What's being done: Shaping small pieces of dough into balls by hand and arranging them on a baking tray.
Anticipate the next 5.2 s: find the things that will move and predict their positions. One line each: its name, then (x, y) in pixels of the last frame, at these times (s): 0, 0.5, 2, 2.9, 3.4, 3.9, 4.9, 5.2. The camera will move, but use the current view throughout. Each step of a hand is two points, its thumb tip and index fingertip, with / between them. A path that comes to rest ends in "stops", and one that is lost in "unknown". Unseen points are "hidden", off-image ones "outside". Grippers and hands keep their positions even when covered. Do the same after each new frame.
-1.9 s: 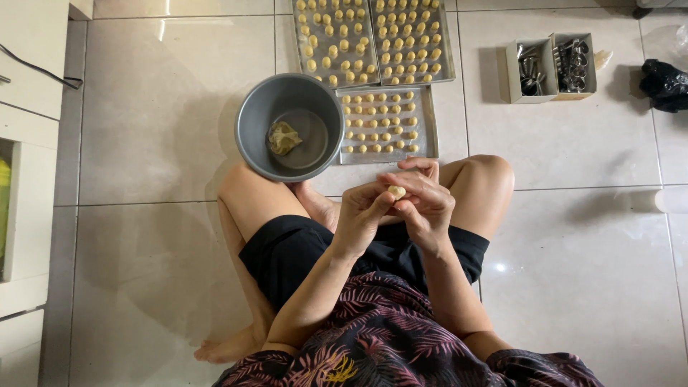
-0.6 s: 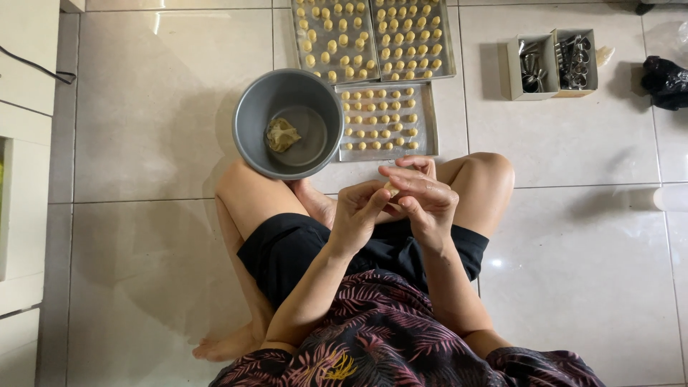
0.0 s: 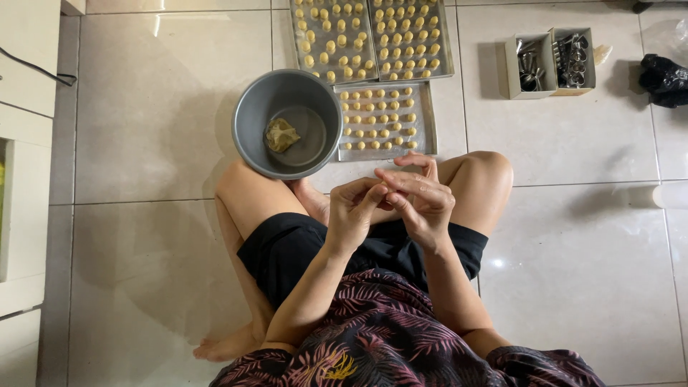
small yellow dough ball: (387, 196) hidden hidden hidden hidden hidden (366, 181) (388, 173)
left hand: (388, 184)/(394, 193) (341, 148)/(393, 134) (324, 158)/(372, 124) (302, 150)/(360, 117) (319, 163)/(384, 131) (305, 146)/(360, 121) (332, 132)/(383, 109) (344, 136)/(384, 118)
right hand: (382, 196)/(381, 176) (353, 201)/(351, 175) (334, 246)/(322, 151) (338, 245)/(327, 155) (325, 266)/(303, 177) (333, 227)/(332, 138) (371, 192)/(378, 166) (380, 179)/(388, 161)

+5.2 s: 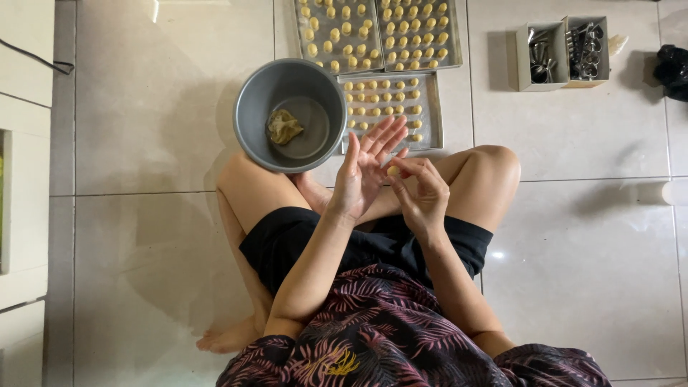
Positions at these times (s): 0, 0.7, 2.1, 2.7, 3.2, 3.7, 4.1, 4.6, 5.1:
small yellow dough ball: (392, 171) (439, 105) (423, 83) stops
small yellow dough ball: hidden hidden hidden hidden hidden (304, 136) (373, 138) hidden hidden
left hand: (348, 132)/(390, 115) (267, 142)/(282, 125) (289, 119)/(283, 105) (283, 135)/(286, 131) (284, 132)/(286, 126) (286, 130)/(290, 131) (283, 134)/(284, 127) (307, 131)/(339, 114) (297, 180)/(368, 119)
right hand: (385, 177)/(393, 158) (437, 108)/(436, 96) (315, 119)/(308, 109) (303, 131)/(302, 128) (301, 127)/(303, 128) (301, 136)/(306, 133) (379, 136)/(382, 132) (323, 186)/(322, 176) (318, 234)/(315, 130)

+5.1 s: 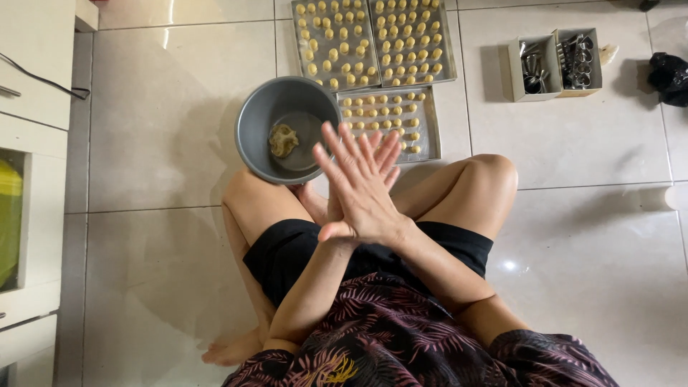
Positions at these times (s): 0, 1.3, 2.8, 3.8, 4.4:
left hand: (297, 193)/(363, 134) (330, 167)/(372, 130) (354, 141)/(384, 123) (362, 206)/(413, 128) (345, 236)/(348, 139)
right hand: (317, 244)/(313, 146) (331, 283)/(311, 184) (469, 180)/(431, 116) (362, 210)/(366, 123) (357, 245)/(337, 147)

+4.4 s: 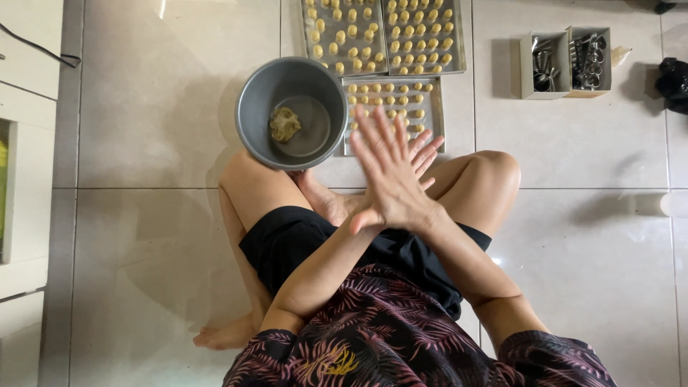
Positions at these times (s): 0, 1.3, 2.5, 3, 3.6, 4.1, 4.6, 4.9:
small yellow dough ball: hidden (445, 114) hidden (423, 105) stops
left hand: (348, 231)/(355, 133) (318, 131)/(353, 115) (267, 129)/(276, 116) (290, 139)/(289, 125) (278, 138)/(280, 128) (279, 143)/(276, 135) stops
right hand: (362, 242)/(346, 140) (443, 114)/(448, 105) (393, 102)/(384, 96) (299, 142)/(293, 130) (292, 130)/(289, 130) (293, 137)/(300, 134) (294, 139)/(294, 135) (299, 143)/(296, 142)

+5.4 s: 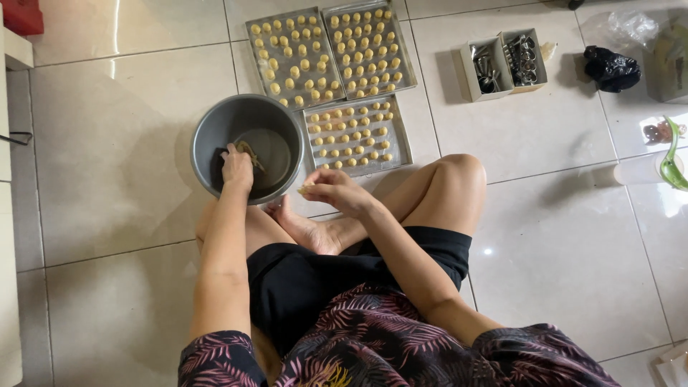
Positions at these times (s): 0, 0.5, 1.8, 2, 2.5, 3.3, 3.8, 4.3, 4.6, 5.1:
small yellow dough ball: (305, 190) (399, 187) (401, 213) (398, 210) (407, 196) (394, 194) (402, 191) (379, 182) (391, 179) (393, 163)
large lump of yellow dough: (246, 152) (253, 167) stops
left hand: (242, 167)/(241, 160) (344, 174)/(343, 152) (408, 214)/(403, 203) (402, 211)/(394, 205) (406, 216)/(412, 213) (397, 199)/(392, 186) (398, 195)/(398, 184) (380, 184)/(378, 171) (399, 186)/(389, 169) (391, 170)/(386, 155)
right hand: (307, 187)/(304, 184) (403, 190)/(405, 177) (404, 212)/(405, 204) (396, 215)/(405, 199) (404, 202)/(406, 189) (395, 195)/(398, 193) (403, 191)/(406, 182) (378, 200)/(383, 179) (393, 185)/(394, 177) (398, 164)/(399, 156)

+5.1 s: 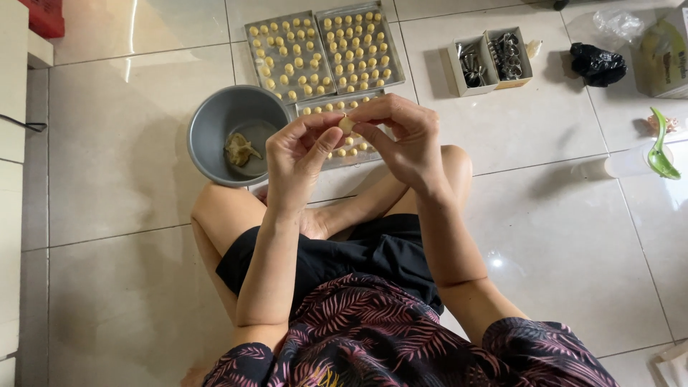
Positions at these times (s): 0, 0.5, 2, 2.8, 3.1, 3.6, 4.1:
small yellow dough ball: (346, 125) (361, 125) (360, 132) (358, 135) (346, 136) (328, 142) (245, 146)
left hand: (343, 131)/(340, 118) (364, 132)/(354, 115) (364, 137)/(357, 111) (356, 135)/(354, 125) (361, 143)/(353, 125) (340, 143)/(334, 136) (239, 146)/(250, 138)
right hand: (352, 127)/(350, 117) (366, 127)/(369, 120) (366, 136)/(369, 133) (355, 136)/(355, 122) (353, 135)/(353, 133) (341, 143)/(341, 142) (297, 114)/(290, 111)

